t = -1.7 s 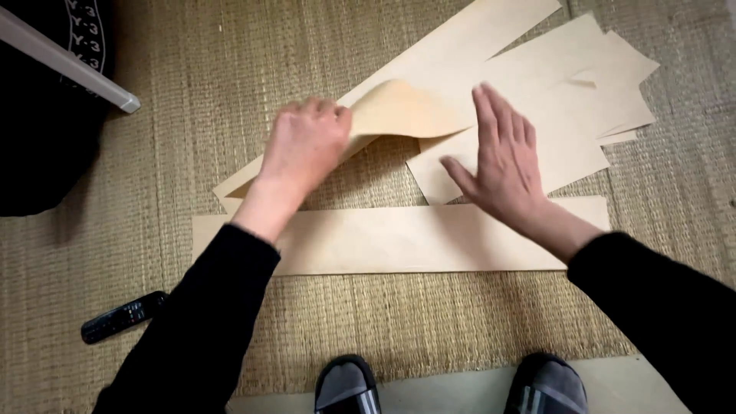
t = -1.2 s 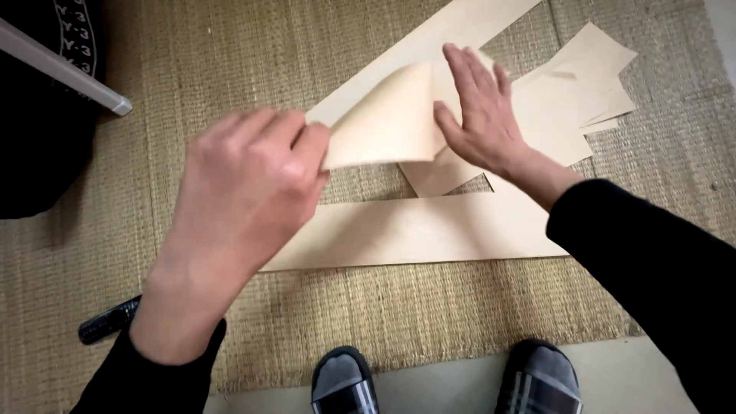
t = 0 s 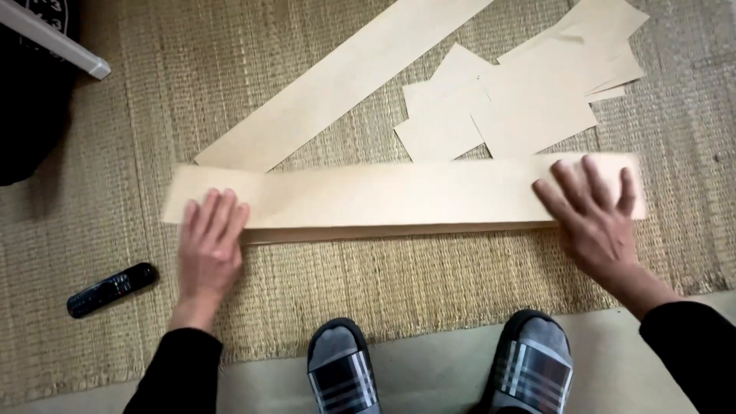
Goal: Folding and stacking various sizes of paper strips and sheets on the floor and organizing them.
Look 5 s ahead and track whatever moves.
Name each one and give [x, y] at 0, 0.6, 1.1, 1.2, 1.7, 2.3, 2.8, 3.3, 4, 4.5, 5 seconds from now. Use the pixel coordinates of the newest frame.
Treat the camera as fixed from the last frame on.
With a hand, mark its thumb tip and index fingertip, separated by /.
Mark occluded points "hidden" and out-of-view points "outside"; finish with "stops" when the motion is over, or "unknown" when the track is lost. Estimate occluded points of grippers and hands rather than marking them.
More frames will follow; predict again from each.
long brown paper strip: [405, 193] [401, 207] [379, 206] [378, 204] [378, 198] [375, 192] [375, 192] [375, 192] [375, 192] hidden hidden
long brown paper strip: [351, 75] [351, 75] [351, 75] [351, 75] [351, 75] [351, 75] [327, 46] [321, 54] [346, 91] [373, 203] [375, 225]
left hand: [227, 226]/[244, 201] [209, 216]/[188, 191] [200, 225]/[165, 203] [200, 227]/[162, 201] [299, 249]/[311, 163] [296, 152]/[282, 106] [276, 126]/[285, 84] [273, 91]/[262, 81] [221, 123]/[228, 112] [267, 243]/[274, 217] [289, 273]/[277, 206]
right hand: [566, 202]/[540, 176] [614, 199]/[638, 177] [584, 200]/[599, 186] [583, 197]/[596, 186] [504, 246]/[503, 160] [497, 220]/[508, 144] [459, 137]/[470, 80] [405, 133]/[399, 54] [560, 52]/[548, 34] [517, 216]/[516, 206] [492, 254]/[498, 190]

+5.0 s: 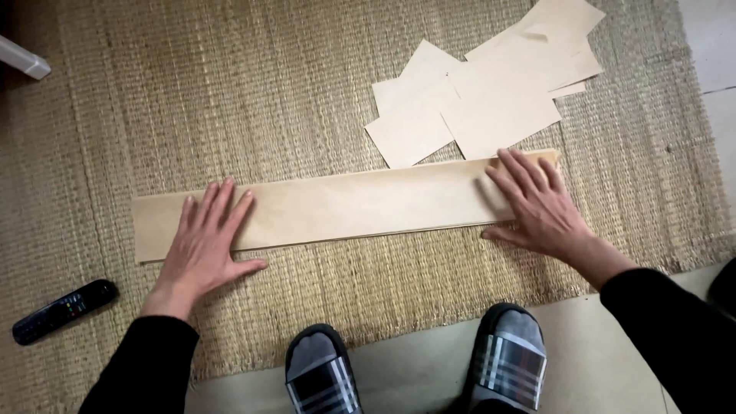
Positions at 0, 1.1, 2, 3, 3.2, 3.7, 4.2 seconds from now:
stack of long brown paper strips: [354, 208] [384, 201] [376, 202] [350, 184] [348, 184] [350, 175] [362, 204]
left hand: [267, 264]/[250, 193] [194, 211]/[142, 196] [179, 222]/[157, 219] [124, 231]/[118, 220] [126, 233]/[118, 221] [141, 234]/[142, 222] [151, 236]/[150, 225]
right hand: [478, 234]/[484, 167] [565, 180]/[610, 162] [549, 179]/[593, 156] [460, 175]/[460, 140] [463, 177]/[471, 144] [460, 174]/[471, 170] [445, 158]/[454, 98]

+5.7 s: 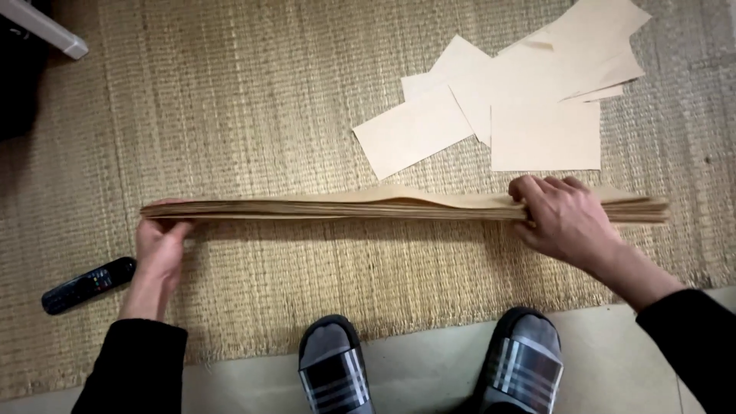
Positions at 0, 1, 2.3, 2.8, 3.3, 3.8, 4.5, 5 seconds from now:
left hand: [191, 226]/[182, 211] [180, 230]/[177, 207] outside outside unknown
right hand: [517, 214]/[524, 193] [605, 207]/[604, 221] unknown

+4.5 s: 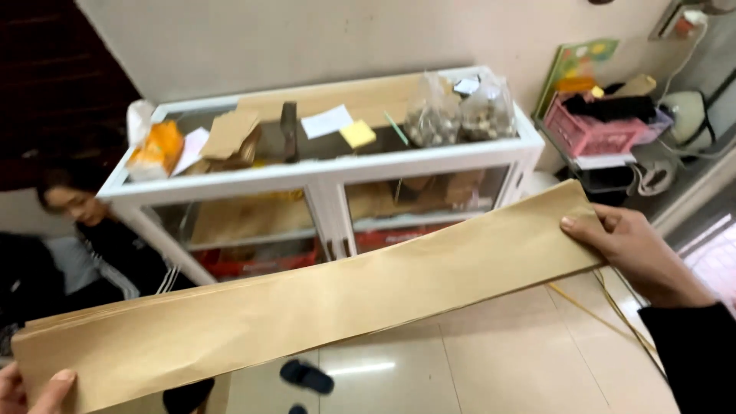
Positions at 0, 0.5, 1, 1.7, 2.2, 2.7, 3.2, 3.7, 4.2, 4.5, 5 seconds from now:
stack of long brown paper strips: [333, 301] [356, 127] [341, 17] [361, 78] [291, 78] [291, 78] [291, 78] hidden hidden hidden hidden
left hand: [64, 379]/[32, 357] [112, 205]/[84, 183] [154, 66]/[138, 45] [230, 120]/[222, 120] [212, 100]/[191, 93] [276, 180]/[262, 167] [271, 267]/[240, 265] outside outside outside outside
right hand: [569, 227]/[560, 232] [545, 117]/[543, 125] [502, 50]/[508, 58] [474, 104]/[479, 111] [461, 79]/[475, 87] [381, 67]/[386, 72] [214, 268]/[190, 270] outside outside outside outside

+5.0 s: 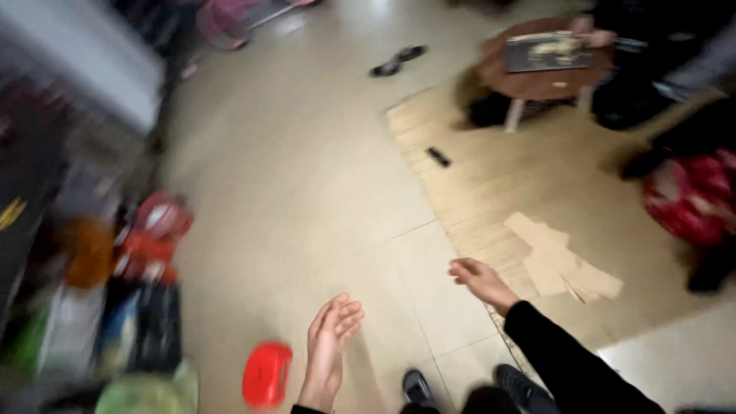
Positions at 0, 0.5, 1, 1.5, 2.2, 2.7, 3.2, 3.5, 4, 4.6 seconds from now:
small brown paper sheet: [543, 277] [543, 277] [543, 277] [543, 277] [530, 279] [504, 263] [516, 255] stops
medium-length brown paper strip: [537, 236] [537, 236] [537, 236] [537, 236] [537, 236] [537, 236] [555, 230] [547, 215] [537, 197] [532, 197]
small brown paper sheet with creased corner: hidden hidden hidden hidden [550, 204] [550, 204] [550, 204] [550, 204] [558, 203] [568, 264]
left hand: [333, 305]/[348, 297] [421, 175]/[425, 178] [449, 179]/[450, 180] [467, 224]/[476, 224] [494, 251]/[509, 239] [489, 271]/[504, 270] [529, 238]/[544, 221] [509, 228]/[515, 206] [508, 196]/[510, 195] [500, 198]/[500, 196]
right hand: [454, 267]/[453, 265] [519, 267]/[514, 275] [507, 259]/[506, 266] [484, 287]/[490, 293] [504, 287]/[521, 278] [525, 276]/[534, 275] [523, 274]/[526, 273] [533, 275]/[539, 275] [536, 275]/[540, 275] [541, 276]/[552, 272]

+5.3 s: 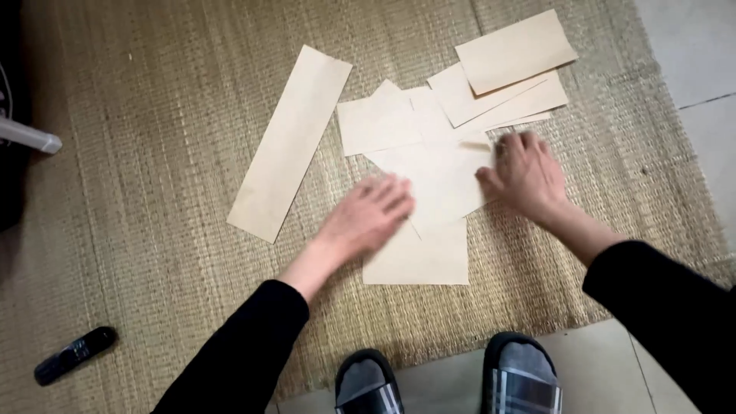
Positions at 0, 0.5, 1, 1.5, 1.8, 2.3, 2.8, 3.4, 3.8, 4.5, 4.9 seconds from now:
small brown paper sheet with creased corner: [435, 170] [467, 140] [401, 238] [402, 247] [403, 249] [401, 257] stops
small brown paper sheet: hidden [437, 169] [437, 169] [437, 169] [437, 169] [417, 174] [416, 180] [412, 181] [403, 187] [426, 167] [353, 195]
left hand: [398, 218]/[410, 198] [399, 190]/[401, 157] [353, 245]/[348, 236] [357, 257]/[347, 262] [362, 258]/[349, 265] [355, 262]/[341, 267] [349, 239]/[345, 243] [345, 236]/[346, 231] [345, 239]/[347, 234] [340, 234]/[344, 229] [370, 191]/[348, 165]
right hand: [481, 169]/[505, 142] [506, 127]/[517, 116] [446, 224]/[465, 238] [444, 237]/[461, 251] [444, 240]/[462, 252] [458, 176]/[504, 152] [483, 179]/[482, 179] [473, 189]/[479, 187] [450, 198]/[468, 144] [490, 177]/[503, 159] [436, 221]/[445, 165]

